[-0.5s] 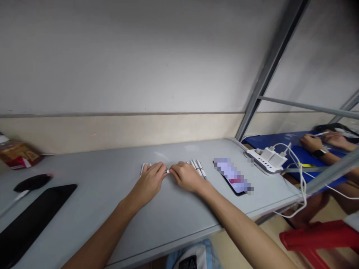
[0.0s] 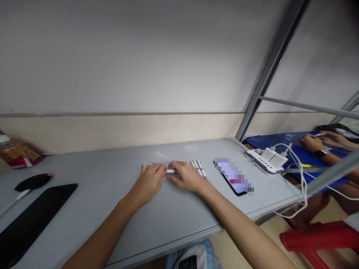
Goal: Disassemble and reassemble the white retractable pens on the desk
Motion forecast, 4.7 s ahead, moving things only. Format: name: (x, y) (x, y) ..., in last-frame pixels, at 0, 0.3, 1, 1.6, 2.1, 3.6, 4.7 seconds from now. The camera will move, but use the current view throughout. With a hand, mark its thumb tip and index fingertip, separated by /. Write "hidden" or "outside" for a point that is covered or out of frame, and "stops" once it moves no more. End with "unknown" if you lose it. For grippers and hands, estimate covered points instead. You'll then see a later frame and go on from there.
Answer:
white retractable pen with grey grip: (170, 171) (168, 171) (171, 172) (170, 169) (169, 166) (187, 162) (196, 165)
left hand: (165, 174)/(166, 177) (166, 173)/(167, 176) (168, 174)/(170, 174) (166, 171)/(167, 173) (163, 170)/(164, 173) (165, 171)/(165, 175) (155, 168)/(155, 164)
right hand: (170, 176)/(169, 168) (171, 172)/(170, 172) (172, 174)/(171, 170) (173, 170)/(172, 169) (174, 167)/(172, 165) (189, 148)/(184, 151) (193, 147)/(193, 149)

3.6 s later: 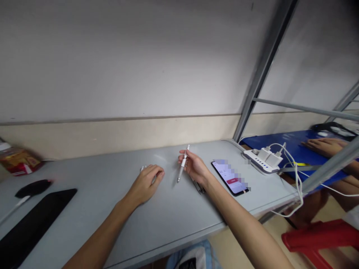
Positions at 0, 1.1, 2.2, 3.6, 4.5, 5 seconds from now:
white retractable pen with grey grip: (183, 164) (193, 166) (191, 183) hidden (192, 186) (192, 186)
white retractable pen with grey grip: hidden (148, 175) (148, 175) (154, 180) (166, 166) (164, 168)
left hand: (163, 174)/(164, 177) (153, 171)/(154, 167) (150, 173)/(149, 170) (158, 177)/(154, 180) (160, 170)/(163, 170) (158, 170)/(161, 173)
right hand: (186, 150)/(181, 153) (189, 149)/(190, 151) (181, 171)/(184, 168) (178, 171)/(178, 164) (175, 161)/(176, 171) (173, 163)/(177, 175)

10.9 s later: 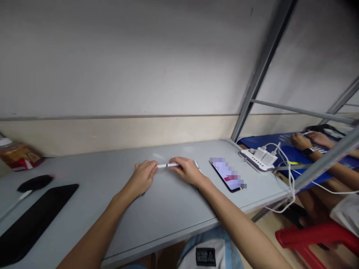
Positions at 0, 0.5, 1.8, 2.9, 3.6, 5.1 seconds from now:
white retractable pen with grey grip: (165, 166) (166, 162) (190, 163) (187, 178) hidden (186, 183)
white retractable pen with grey grip: hidden hidden (149, 170) (150, 173) (166, 170) (166, 165)
left hand: (158, 168)/(158, 173) (158, 167)/(161, 170) (150, 171)/(151, 168) (153, 173)/(147, 175) (166, 172)/(167, 175) (159, 167)/(160, 169)
right hand: (171, 169)/(168, 164) (173, 162)/(173, 167) (189, 148)/(188, 147) (177, 171)/(178, 166) (169, 171)/(167, 169) (175, 160)/(177, 172)

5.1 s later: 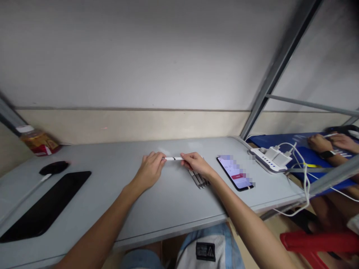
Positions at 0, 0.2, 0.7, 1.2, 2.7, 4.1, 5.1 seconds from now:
right hand: (181, 154)/(183, 166) (182, 154)/(184, 166) (181, 155)/(185, 166) (181, 156)/(179, 159) (186, 160)/(183, 159) (181, 158)/(181, 161) (180, 160)/(180, 156)

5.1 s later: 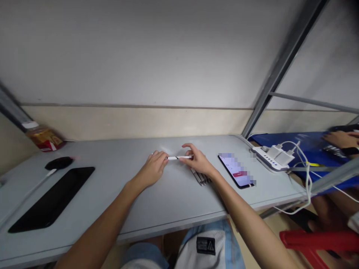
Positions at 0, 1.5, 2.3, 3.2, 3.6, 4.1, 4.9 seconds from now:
white retractable pen with grey grip: (176, 158) (197, 154) (194, 155) (188, 167) (191, 173) (191, 177) (191, 177)
white retractable pen with grey grip: hidden hidden (152, 162) (152, 162) (151, 165) (171, 152) (176, 148)
left hand: (169, 161)/(170, 164) (166, 159)/(164, 157) (156, 160)/(153, 157) (153, 163)/(152, 159) (154, 162)/(149, 164) (169, 154)/(169, 155) (167, 150)/(167, 155)
right hand: (182, 158)/(182, 154) (198, 141)/(195, 140) (194, 143)/(193, 140) (181, 160)/(181, 154) (183, 163)/(181, 161) (179, 156)/(182, 143) (183, 146)/(185, 156)

